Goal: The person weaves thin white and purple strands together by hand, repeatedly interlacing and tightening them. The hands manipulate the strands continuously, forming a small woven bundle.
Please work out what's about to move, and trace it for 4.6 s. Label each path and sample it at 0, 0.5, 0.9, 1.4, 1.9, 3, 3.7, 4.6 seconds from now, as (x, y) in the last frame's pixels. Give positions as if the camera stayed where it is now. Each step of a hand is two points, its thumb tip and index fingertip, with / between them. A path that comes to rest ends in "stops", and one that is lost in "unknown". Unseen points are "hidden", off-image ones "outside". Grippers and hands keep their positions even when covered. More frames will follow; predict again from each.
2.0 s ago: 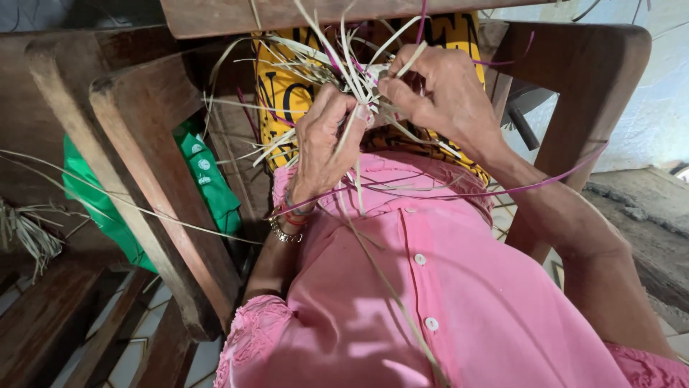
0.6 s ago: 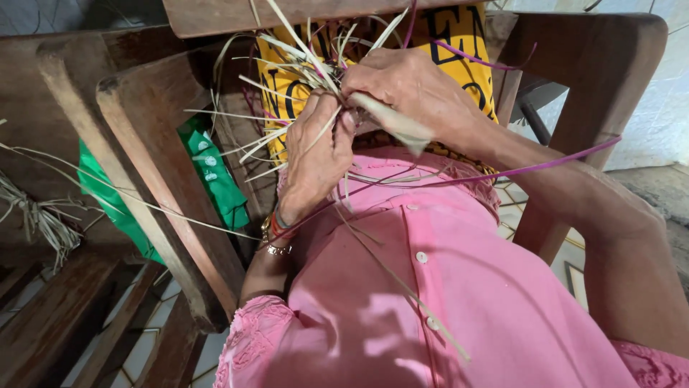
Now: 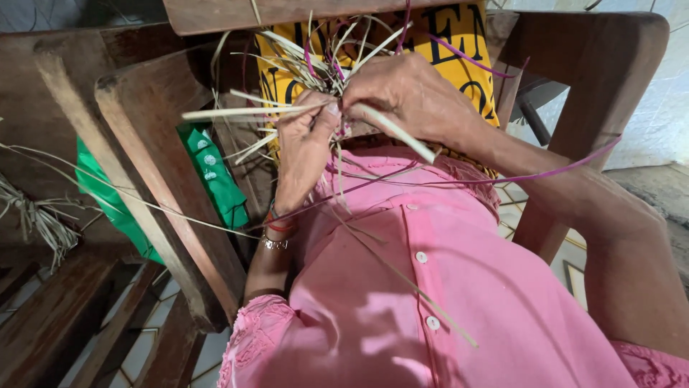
left hand: (338, 104)/(343, 107) (339, 108)/(336, 113) (350, 116)/(351, 110) (347, 115)/(349, 114) (350, 108)/(356, 111) (345, 96)/(340, 80) (355, 91)/(342, 87) (346, 115)/(340, 110)
right hand: (337, 120)/(349, 115) (366, 124)/(377, 119) (356, 102)/(366, 121) (367, 98)/(364, 97) (360, 111)/(375, 107) (357, 87)/(348, 68) (356, 85)/(361, 82) (348, 91)/(349, 89)

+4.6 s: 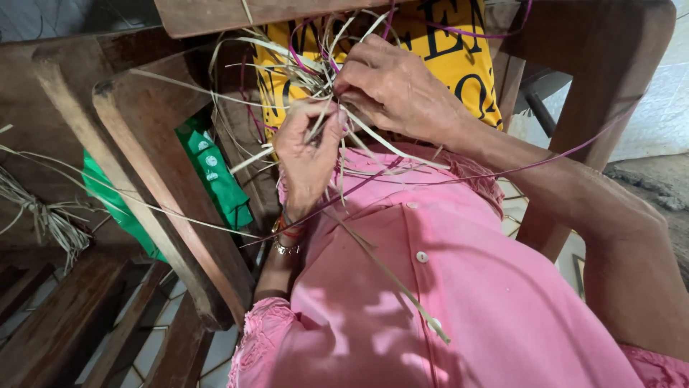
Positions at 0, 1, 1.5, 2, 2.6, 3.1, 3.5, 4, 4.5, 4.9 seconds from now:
left hand: (340, 115)/(335, 110) (326, 122)/(333, 120) (330, 133)/(335, 113) (345, 116)/(342, 117) (339, 113)/(336, 121) (346, 114)/(343, 119) (343, 118)/(346, 110) (345, 105)/(345, 121) (339, 111)/(344, 101) (341, 112)/(338, 112)
right hand: (342, 91)/(343, 88) (336, 112)/(345, 101) (340, 110)/(353, 113) (364, 93)/(365, 92) (349, 83)/(363, 81) (342, 96)/(352, 91) (345, 102)/(357, 100) (356, 114)/(360, 109) (366, 105)/(357, 100) (349, 108)/(353, 107)

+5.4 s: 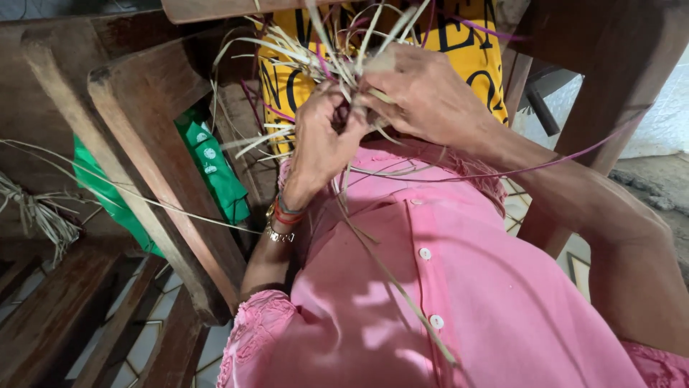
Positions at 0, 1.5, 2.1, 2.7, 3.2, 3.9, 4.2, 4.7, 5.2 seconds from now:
woven bundle of white and purple strands: (349, 86) (347, 89) (339, 88) (329, 91) (332, 95) (342, 91) (344, 94) (349, 92) (359, 92)
left hand: (361, 110)/(359, 123) (350, 102)/(354, 108) (346, 103)/(331, 125) (329, 110)/(329, 116) (328, 114)/(326, 113) (354, 115)/(355, 100) (345, 116)/(349, 106) (352, 120)/(354, 119) (354, 107)/(354, 110)
right hand: (356, 99)/(373, 94) (377, 135)/(370, 147) (352, 96)/(352, 91) (345, 96)/(338, 95) (347, 104)/(338, 95) (343, 116)/(351, 105) (347, 104)/(354, 108) (354, 87)/(363, 91) (388, 87)/(395, 96)

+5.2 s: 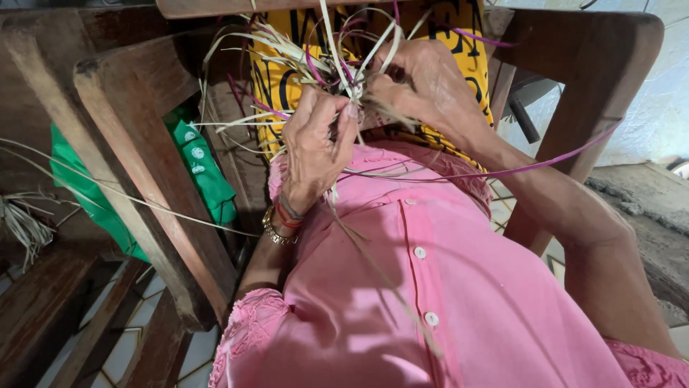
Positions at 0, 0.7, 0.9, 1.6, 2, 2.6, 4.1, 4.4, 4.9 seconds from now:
woven bundle of white and purple strands: (353, 91) (342, 85) (341, 83) (345, 87) (349, 92) (351, 93) (354, 84) (354, 86) (349, 79)
left hand: (347, 104)/(348, 108) (337, 102)/(345, 99) (343, 106)/(346, 106) (343, 113)/(344, 106) (344, 109)/(349, 119) (341, 110)/(345, 116) (346, 101)/(342, 121) (353, 94)/(346, 119) (345, 97)/(349, 79)
right hand: (382, 85)/(388, 95) (355, 89)/(344, 80) (356, 85)/(352, 74) (348, 99)/(356, 92) (356, 111)/(360, 111) (374, 102)/(367, 97) (361, 90)/(371, 90) (373, 124)/(368, 124) (366, 111)/(361, 95)

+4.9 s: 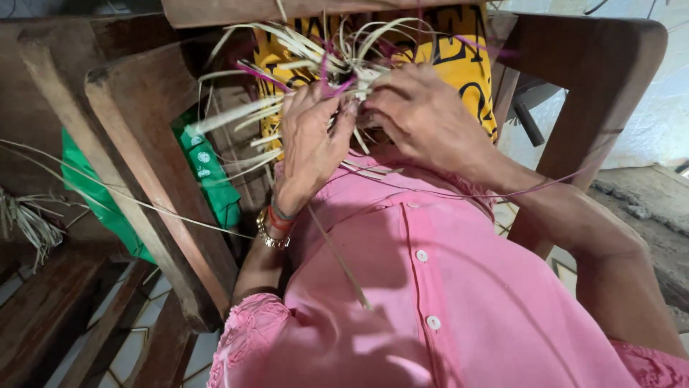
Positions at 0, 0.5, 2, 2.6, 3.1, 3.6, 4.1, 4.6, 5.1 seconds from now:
woven bundle of white and purple strands: (354, 86) (349, 79) (334, 75) (345, 82) (344, 83) (336, 82) (342, 84) (350, 91) (352, 88)
left hand: (350, 104)/(355, 86) (346, 100)/(343, 76) (339, 106)/(332, 68) (355, 104)/(362, 91) (359, 108)/(357, 85) (352, 120)/(343, 103) (348, 114)/(332, 93) (344, 97)/(332, 97) (344, 122)/(343, 117)
right hand: (371, 118)/(367, 102) (370, 116)/(359, 108) (346, 103)/(343, 91) (359, 106)/(349, 103) (367, 103)/(356, 94) (355, 112)/(338, 97) (349, 111)/(342, 106) (365, 160)/(368, 148) (362, 98)/(360, 94)

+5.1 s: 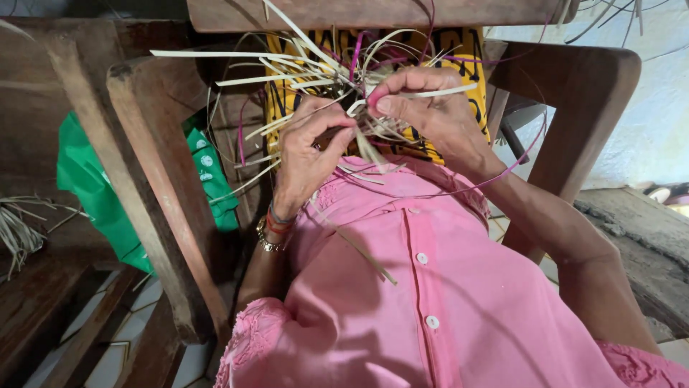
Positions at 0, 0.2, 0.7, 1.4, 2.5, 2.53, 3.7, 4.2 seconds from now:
left hand: (353, 127)/(353, 122) (333, 108)/(344, 117) (343, 112)/(348, 105) (357, 127)/(358, 122) (351, 123)/(342, 134) (350, 122)/(344, 130) (349, 121)/(356, 125) (349, 112)/(355, 114)
right hand: (375, 103)/(372, 100) (366, 121)/(359, 116) (365, 130)/(354, 111) (352, 135)/(347, 134) (391, 90)/(405, 97) (391, 88)/(403, 90) (361, 136)/(362, 141) (367, 134)/(373, 133)

